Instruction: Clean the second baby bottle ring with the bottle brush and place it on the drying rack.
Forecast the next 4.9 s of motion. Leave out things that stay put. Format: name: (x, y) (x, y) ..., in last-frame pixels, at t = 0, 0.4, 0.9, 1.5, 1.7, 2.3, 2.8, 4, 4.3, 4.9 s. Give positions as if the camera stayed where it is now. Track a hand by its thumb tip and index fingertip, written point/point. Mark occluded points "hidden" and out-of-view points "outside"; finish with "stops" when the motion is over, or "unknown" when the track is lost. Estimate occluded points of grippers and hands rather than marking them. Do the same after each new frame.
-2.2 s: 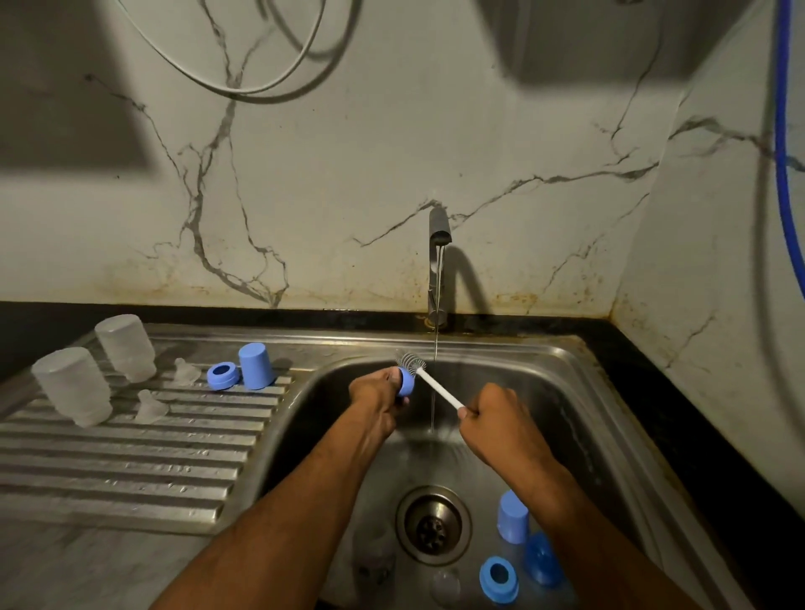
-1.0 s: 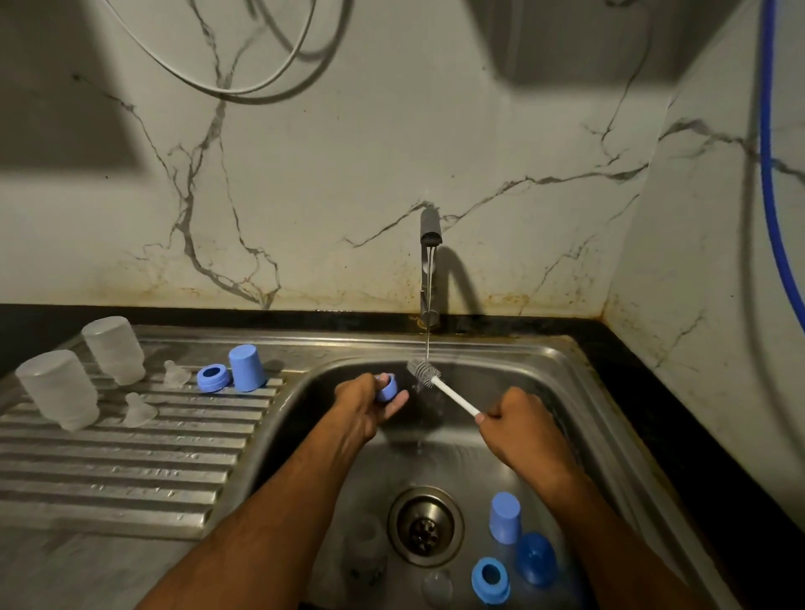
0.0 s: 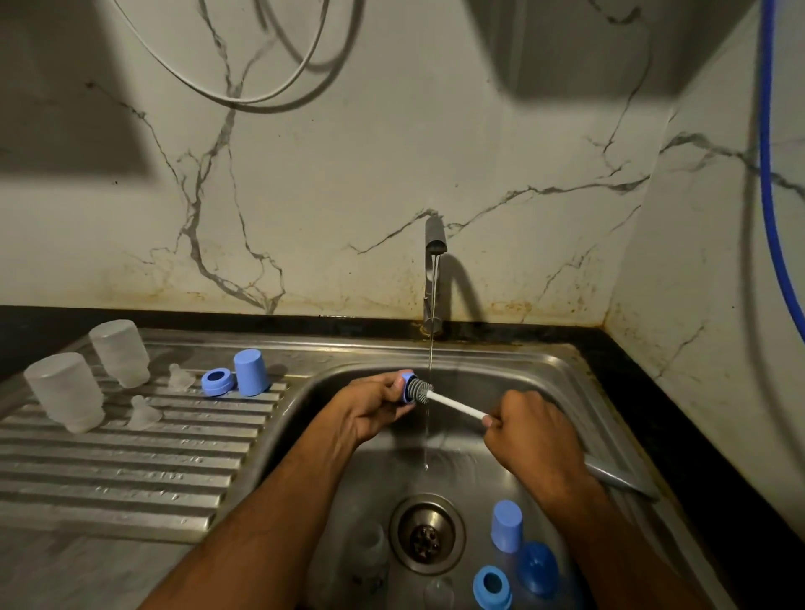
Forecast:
white bottle brush with grey bristles: (465, 409) (463, 414) (456, 412) (476, 394) (481, 408) (498, 407) (498, 410) (386, 422) (304, 426) (268, 422)
blue baby bottle ring: (409, 386) (409, 390) (409, 397) (390, 387) (396, 396) (427, 408) (428, 406) (286, 394) (193, 411) (190, 413)
left hand: (403, 394)/(414, 381) (403, 395)/(412, 387) (403, 404)/(413, 396) (388, 396)/(395, 385) (400, 402)/(405, 394) (432, 420)/(424, 397) (421, 416)/(434, 406) (294, 400)/(279, 381) (198, 415)/(186, 397) (193, 407)/(189, 400)
right hand: (484, 410)/(492, 418) (481, 414)/(488, 419) (475, 416)/(482, 424) (493, 408)/(497, 415) (503, 418)/(507, 432) (516, 422)/(524, 428) (516, 423)/(522, 433) (411, 434)/(420, 450) (328, 441)/(335, 452) (288, 431)/(292, 434)

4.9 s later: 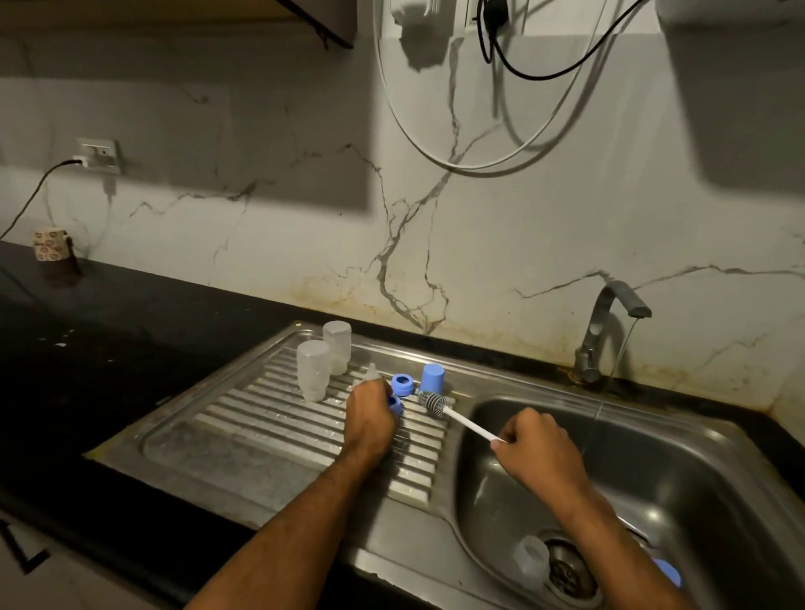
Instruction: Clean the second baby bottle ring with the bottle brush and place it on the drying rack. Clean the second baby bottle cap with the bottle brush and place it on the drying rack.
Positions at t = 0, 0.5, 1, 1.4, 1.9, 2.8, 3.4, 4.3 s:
white bottle brush with grey bristles: (478, 429) (501, 429) (674, 472) (762, 515) (733, 506) (658, 471) (633, 457) (624, 456)
light blue baby bottle cap: (668, 572) (668, 572) (668, 572) (668, 572) (672, 589) (578, 468) (541, 431) (561, 431)
left hand: (401, 402)/(398, 395) (410, 395)/(405, 375) (567, 452)/(560, 425) (668, 549)/(668, 523) (662, 602)/(671, 567) (582, 476)/(569, 450) (532, 428)/(535, 425) (566, 418)/(559, 426)
right hand: (495, 440)/(498, 443) (521, 443)/(523, 446) (694, 494)/(708, 499) (792, 534)/(799, 537) (755, 521)/(761, 521) (680, 485)/(687, 495) (652, 472)/(667, 489) (639, 466)/(647, 473)

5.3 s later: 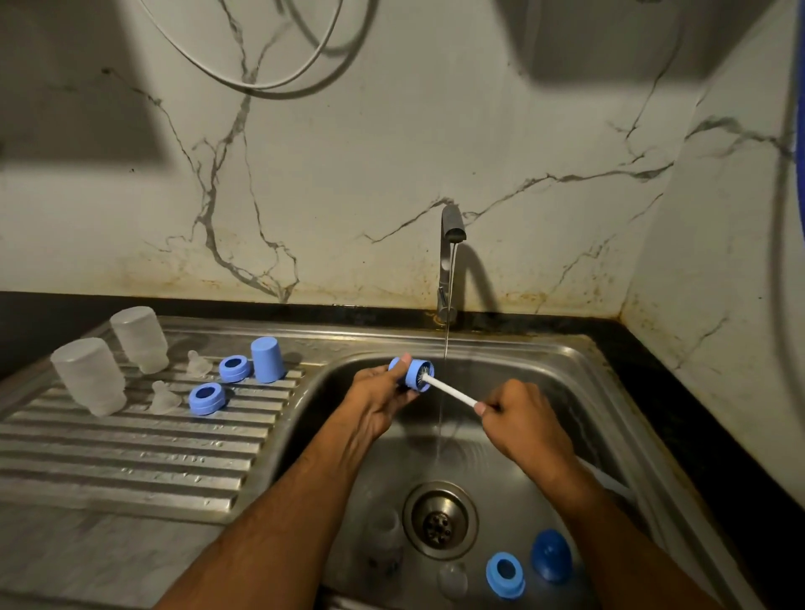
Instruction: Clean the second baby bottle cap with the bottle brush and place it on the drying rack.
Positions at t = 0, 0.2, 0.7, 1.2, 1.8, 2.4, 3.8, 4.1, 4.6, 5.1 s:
left hand: (412, 359)/(417, 371) (414, 373)/(408, 382) (408, 373)/(411, 375) (409, 374)/(413, 363) (409, 367)/(408, 372) (412, 360)/(412, 373) (415, 370)/(415, 373) (418, 373)/(418, 375) (402, 366)/(398, 365) (415, 370)/(414, 366)
right hand: (478, 402)/(485, 418) (475, 413)/(481, 416) (472, 414)/(484, 421) (474, 411)/(484, 420) (478, 413)/(481, 432) (467, 416)/(474, 424) (478, 420)/(475, 438) (475, 417)/(475, 435) (486, 418)/(485, 434) (481, 418)/(478, 434)

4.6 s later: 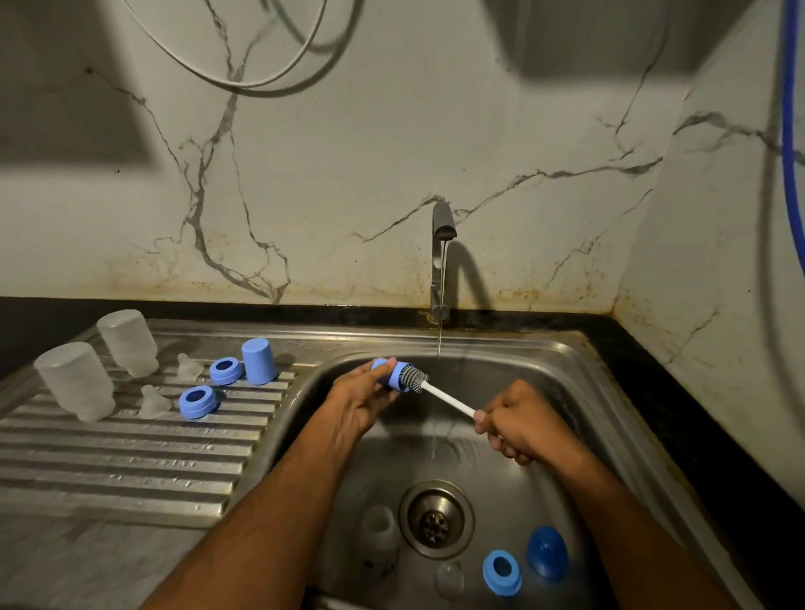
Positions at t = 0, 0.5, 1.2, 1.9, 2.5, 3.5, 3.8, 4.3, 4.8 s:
white bottle brush with grey bristles: (457, 404) (452, 402) (451, 402) (492, 407) (450, 389) (443, 396) (447, 403) (447, 382) (445, 388)
light blue baby bottle cap: (392, 372) (410, 375) (406, 378) (393, 381) (415, 385) (398, 383) (385, 377) (410, 378) (403, 379)
left hand: (396, 365)/(392, 364) (409, 369)/(408, 365) (414, 369)/(411, 372) (398, 373)/(389, 378) (414, 390)/(404, 386) (398, 387)/(394, 379) (381, 380)/(380, 375) (408, 375)/(407, 373) (397, 376)/(402, 373)
right hand: (480, 416)/(480, 432) (475, 416)/(473, 432) (472, 413)/(473, 427) (517, 419)/(519, 436) (468, 402)/(478, 415) (460, 408)/(466, 420) (468, 414)/(473, 429) (463, 397)/(467, 412) (460, 402)/(466, 417)

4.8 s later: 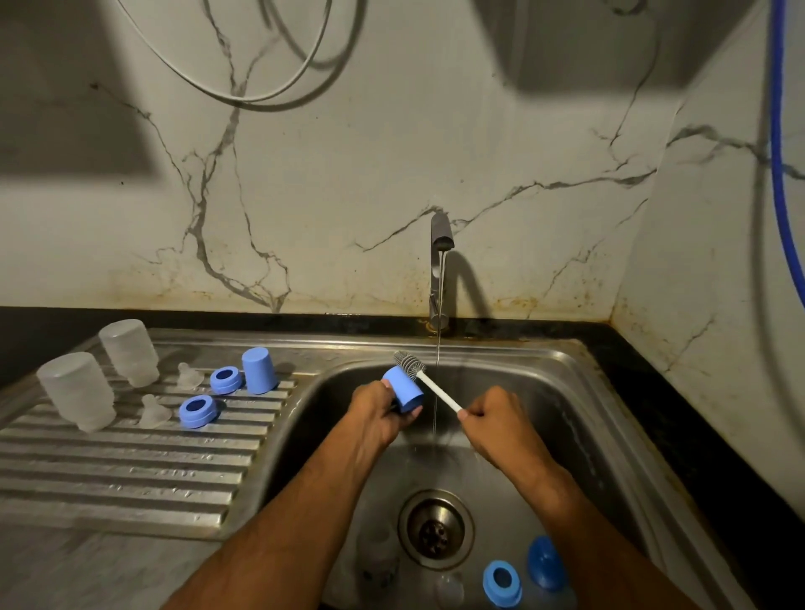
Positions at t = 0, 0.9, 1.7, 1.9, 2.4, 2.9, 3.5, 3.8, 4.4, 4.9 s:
white bottle brush with grey bristles: (444, 396) (442, 399) (443, 400) (450, 403) (487, 404) (461, 404) (474, 406) (462, 405) (498, 395) (497, 396)
light blue baby bottle cap: (402, 387) (401, 388) (398, 384) (393, 382) (400, 397) (407, 399) (417, 403) (423, 407) (436, 406) (436, 397)
left hand: (397, 385)/(401, 382) (397, 385)/(403, 385) (397, 380)/(400, 374) (389, 376)/(394, 373) (401, 399)/(398, 390) (410, 399)/(406, 385) (415, 402)/(413, 392) (422, 408)/(417, 396) (437, 407)/(432, 389) (431, 398)/(423, 398)
right hand: (459, 411)/(465, 426) (458, 411)/(463, 427) (460, 414)/(462, 429) (473, 417)/(476, 438) (508, 417)/(512, 436) (481, 414)/(491, 426) (495, 417)/(500, 434) (481, 415)/(494, 428) (517, 410)/(521, 427) (514, 411)/(520, 432)

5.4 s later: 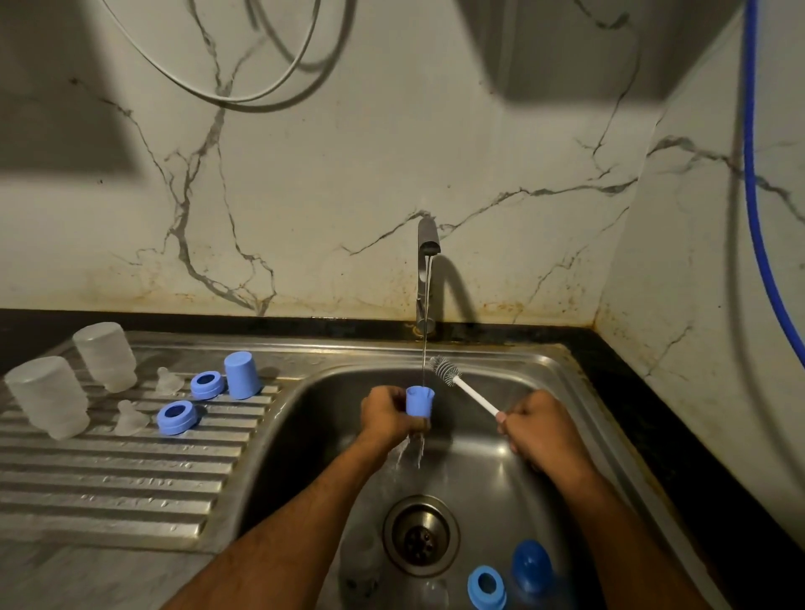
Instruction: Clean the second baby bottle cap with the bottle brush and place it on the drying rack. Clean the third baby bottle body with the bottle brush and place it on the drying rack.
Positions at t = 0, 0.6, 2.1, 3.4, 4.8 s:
white bottle brush with grey bristles: (482, 401) (480, 402) (458, 426) (329, 423) (437, 471)
light blue baby bottle cap: (419, 404) (428, 423) (385, 394) (219, 394) (217, 408)
left hand: (427, 427)/(411, 404) (433, 435)/(418, 411) (391, 405)/(375, 385) (236, 407)/(226, 373) (355, 572)/(378, 507)
right hand: (496, 415)/(504, 434) (497, 415)/(506, 438) (483, 432)/(487, 445) (357, 427)/(361, 431) (467, 478)/(479, 498)

